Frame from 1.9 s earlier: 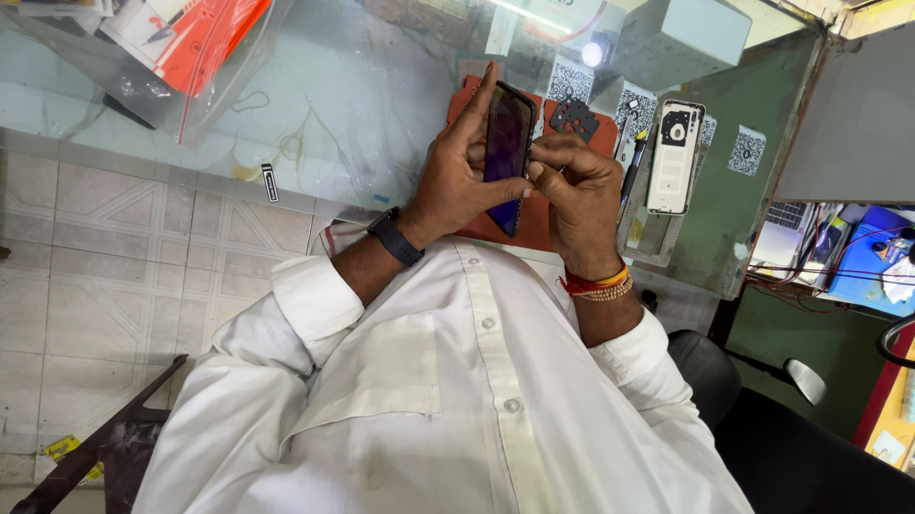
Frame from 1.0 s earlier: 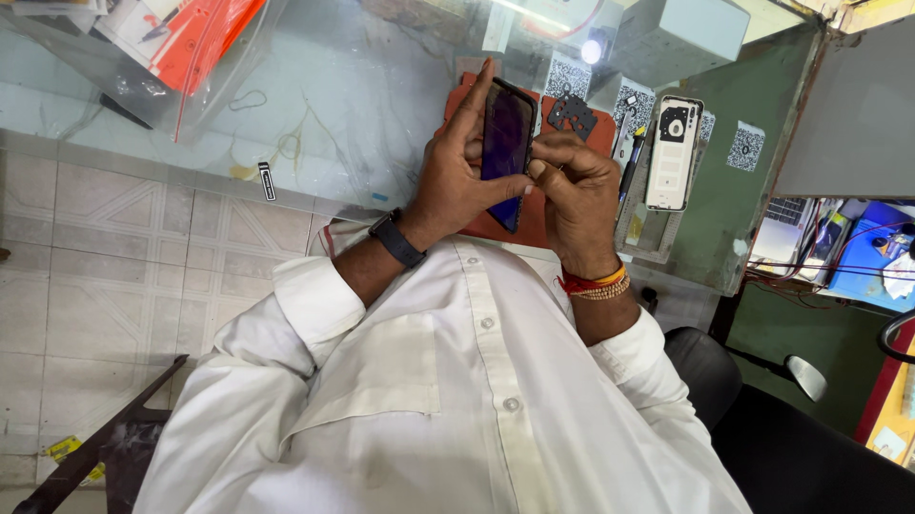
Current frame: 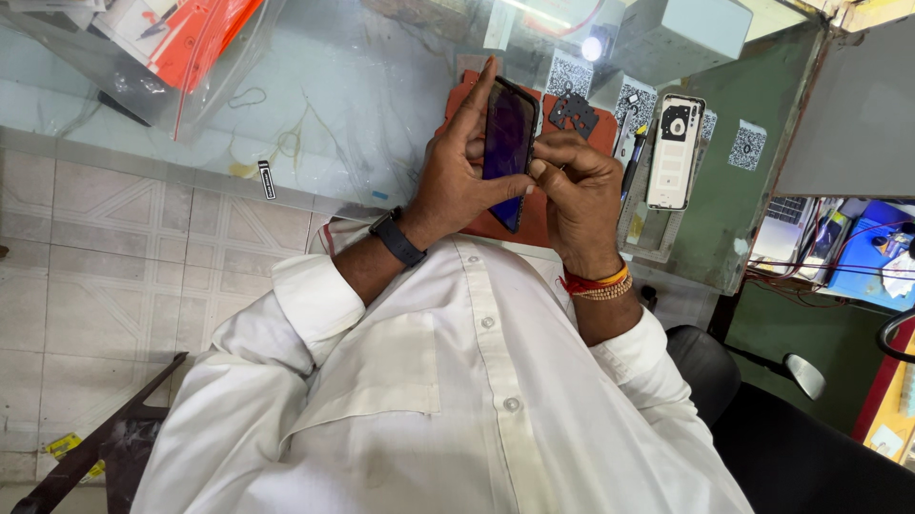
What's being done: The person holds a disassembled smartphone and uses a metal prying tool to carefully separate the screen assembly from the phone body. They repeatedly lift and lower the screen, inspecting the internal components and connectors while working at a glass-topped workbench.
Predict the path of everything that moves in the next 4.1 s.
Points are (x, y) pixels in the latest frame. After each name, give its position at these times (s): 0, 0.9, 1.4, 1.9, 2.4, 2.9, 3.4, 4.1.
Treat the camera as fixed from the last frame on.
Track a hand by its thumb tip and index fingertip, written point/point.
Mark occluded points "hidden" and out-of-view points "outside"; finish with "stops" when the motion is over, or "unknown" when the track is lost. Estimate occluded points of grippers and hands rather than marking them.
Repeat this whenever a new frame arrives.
opened smartphone: (509, 153) (512, 153) (510, 152) (512, 153) (504, 158) (463, 189) stops
left hand: (537, 182)/(484, 62) (538, 184)/(486, 61) (541, 184)/(485, 61) (541, 184)/(486, 61) (527, 186)/(486, 65) (412, 140)/(486, 111) (426, 138)/(490, 116) (443, 148)/(501, 145)
right hand: (535, 166)/(539, 149) (535, 167)/(539, 150) (537, 164)/(538, 148) (538, 165)/(541, 150) (529, 165)/(529, 149) (516, 145)/(517, 134) (517, 140)/(511, 135) (530, 157)/(511, 144)

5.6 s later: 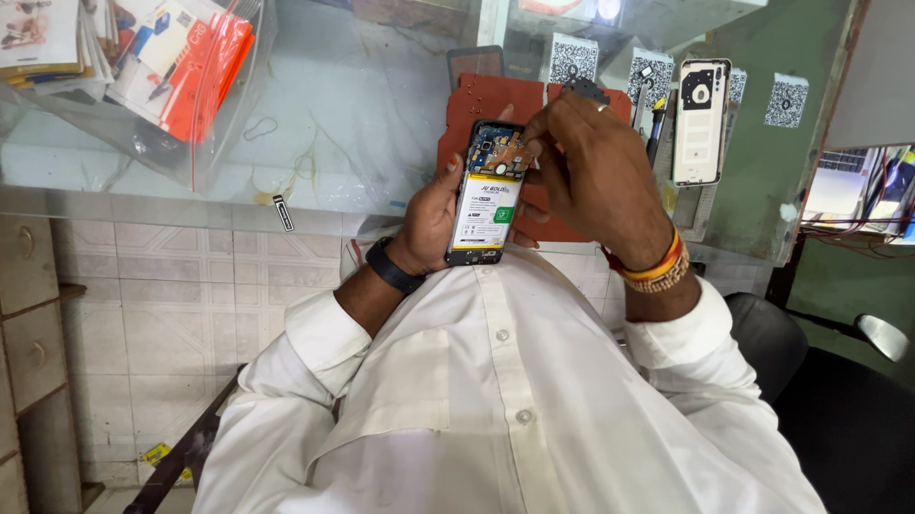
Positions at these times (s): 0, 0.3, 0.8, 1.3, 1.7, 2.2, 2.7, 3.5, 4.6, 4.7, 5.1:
opened smartphone: (489, 193) (495, 196) (505, 210) (507, 215) (502, 210) (470, 216) (468, 216) (490, 221) stops
blue phone circuit board: (499, 151) (503, 168) (511, 202) (513, 212) (506, 206) (476, 214) (471, 220) (495, 232) (497, 226) stops
metal tweezers: (635, 119) (635, 119) (635, 119) (635, 119) (635, 119) hidden hidden (682, 114) (551, 194) stops
left hand: (453, 149)/(522, 144) (455, 161)/(525, 140) (469, 184)/(536, 168) (471, 188)/(535, 173) (466, 193)/(526, 192) (436, 196)/(497, 209) (427, 194)/(499, 193) (445, 215)/(524, 193) (452, 203)/(521, 208) stops
right hand: (541, 144)/(541, 137) (539, 172)/(538, 156) (553, 203)/(549, 201) (545, 212)/(550, 211) (543, 210)/(539, 206) (577, 205)/(586, 171) (624, 163)/(634, 165) (662, 140)/(684, 125) (509, 201)/(520, 192) stops

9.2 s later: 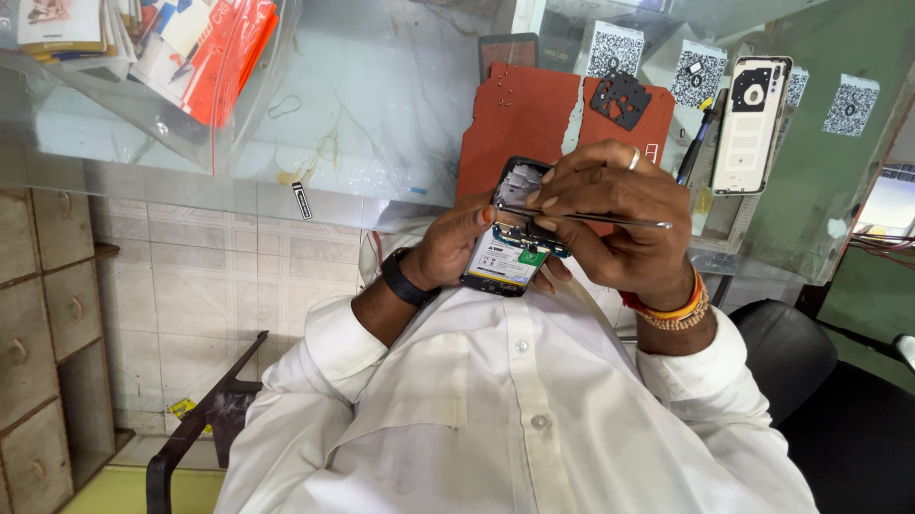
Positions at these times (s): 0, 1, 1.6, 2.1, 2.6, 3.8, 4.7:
opened smartphone: (512, 228) (510, 243) (518, 253) (533, 252) (527, 223) (526, 207) (522, 209)
blue phone circuit board: (528, 233) (527, 265) (529, 281) (533, 276) (526, 232) (535, 175) (534, 168)
metal tweezers: (586, 216) (595, 255) (605, 279) (750, 247) (609, 312) (611, 227) (601, 189)
left hand: (483, 204)/(545, 213) (483, 239)/(536, 231) (486, 262)/(539, 242) (489, 261)/(557, 232) (485, 211)/(540, 205) (477, 175)/(548, 159) (507, 175)/(529, 164)
right hand: (538, 211)/(553, 207) (533, 236)/(553, 233) (540, 262)/(565, 254) (706, 234)/(710, 232) (546, 275)/(559, 256) (569, 173)/(581, 167) (555, 159)/(566, 146)

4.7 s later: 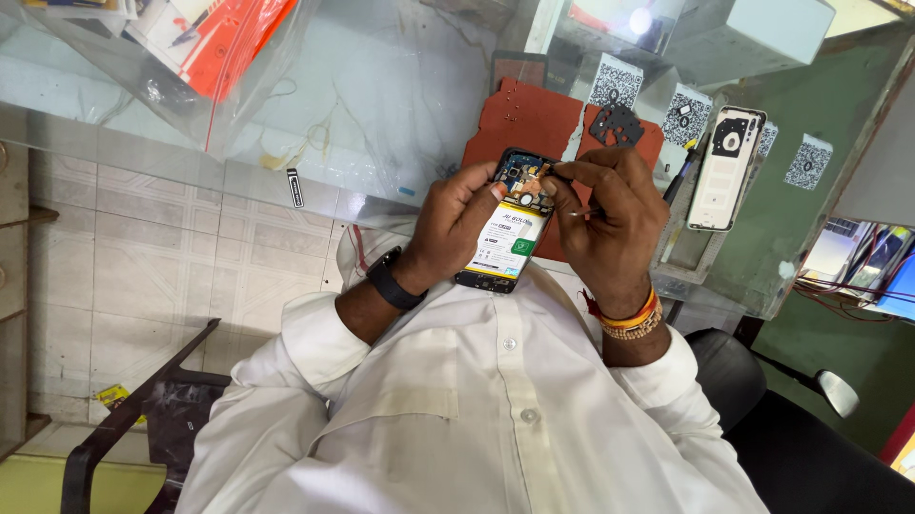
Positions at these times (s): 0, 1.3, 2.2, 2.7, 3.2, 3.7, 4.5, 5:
opened smartphone: (510, 221) (511, 219) (504, 218) (506, 220) (502, 220) (498, 215) (502, 211) (503, 204)
blue phone circuit board: (528, 183) (527, 176) (516, 174) (519, 176) (512, 177) (510, 169) stops
metal tweezers: (590, 211) (604, 176) (589, 170) (589, 169) (605, 161) (590, 155) (588, 142) (592, 139)
left hand: (500, 186)/(521, 179) (493, 180)/(516, 175) (489, 168)/(504, 189) (492, 174)/(513, 166) (481, 173)/(505, 163) (481, 167)/(505, 159) (499, 163)/(505, 154) (505, 160)/(504, 153)
right hand: (549, 177)/(563, 166) (552, 176)/(562, 163) (534, 172)/(550, 157) (537, 178)/(550, 161) (539, 174)/(559, 138) (540, 171)/(538, 167) (531, 159)/(538, 159) (537, 158)/(535, 141)

